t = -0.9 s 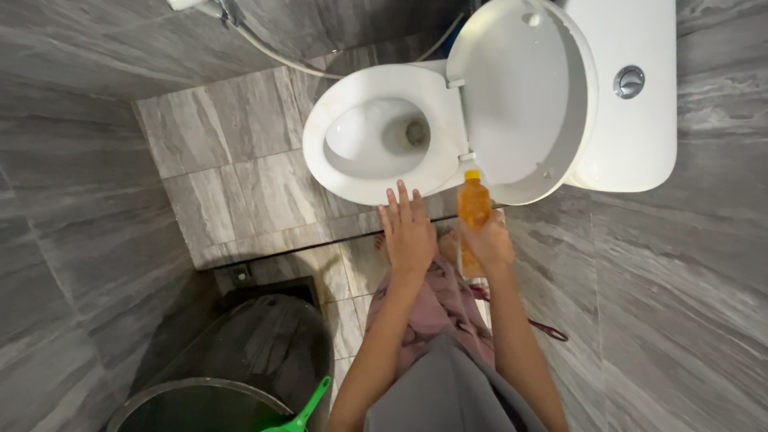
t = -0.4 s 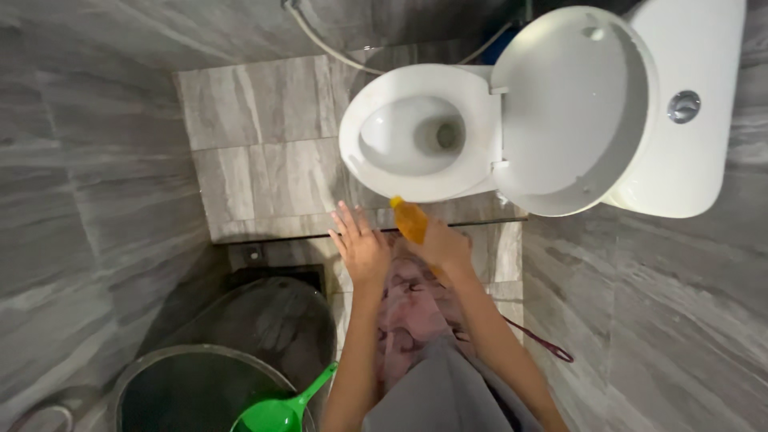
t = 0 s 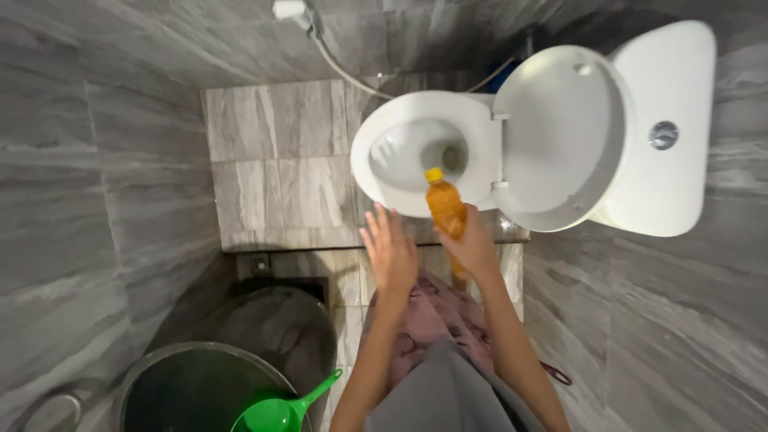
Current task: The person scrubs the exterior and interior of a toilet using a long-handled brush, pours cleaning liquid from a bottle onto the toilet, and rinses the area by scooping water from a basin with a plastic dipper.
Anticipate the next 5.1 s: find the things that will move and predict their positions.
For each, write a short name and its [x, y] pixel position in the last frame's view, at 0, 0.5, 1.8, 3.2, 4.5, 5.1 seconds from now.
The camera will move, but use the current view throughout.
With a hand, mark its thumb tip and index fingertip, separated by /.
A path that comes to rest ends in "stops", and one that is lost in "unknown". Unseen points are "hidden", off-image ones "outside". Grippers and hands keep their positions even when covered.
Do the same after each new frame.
orange cleaning liquid bottle with yellow cap: [448, 216] [655, 200] [738, 170] stops
maroon long-handled toilet brush: [551, 371] [551, 371] [551, 371] [551, 371] [504, 336] [458, 274]
left hand: [407, 238]/[390, 210] [607, 221]/[618, 175] [709, 235]/[728, 192] [518, 394]/[523, 365] [500, 372]/[497, 350] [455, 385]/[440, 359]
right hand: [439, 231]/[462, 209] [623, 211]/[675, 186] [720, 202]/outside [555, 398]/[555, 387] [526, 373]/[524, 358] [473, 342]/[472, 324]

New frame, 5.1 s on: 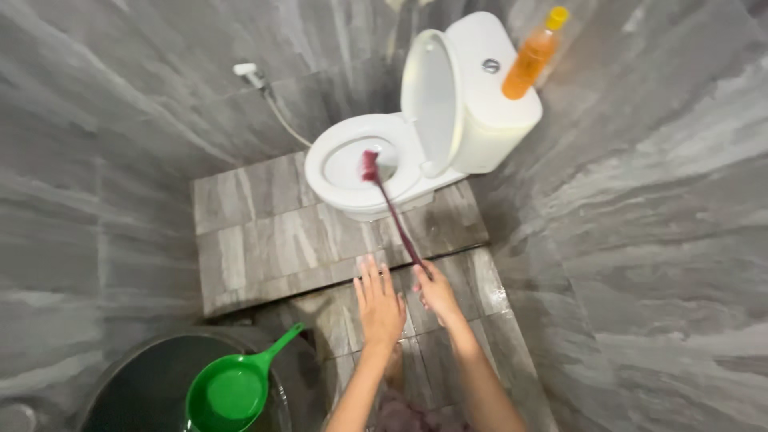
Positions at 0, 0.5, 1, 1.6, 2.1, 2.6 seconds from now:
maroon long-handled toilet brush: [394, 214] [395, 188] [370, 160] [363, 176] [399, 169] [400, 160]
left hand: [401, 296]/[381, 265] [384, 255]/[371, 222] [366, 208]/[352, 181] [346, 209]/[333, 188] [362, 210]/[352, 193] [359, 209]/[350, 192]
right hand: [417, 270]/[417, 264] [411, 247]/[410, 242] [384, 195]/[387, 182] [385, 218]/[389, 204] [408, 215]/[414, 205] [407, 203]/[413, 197]

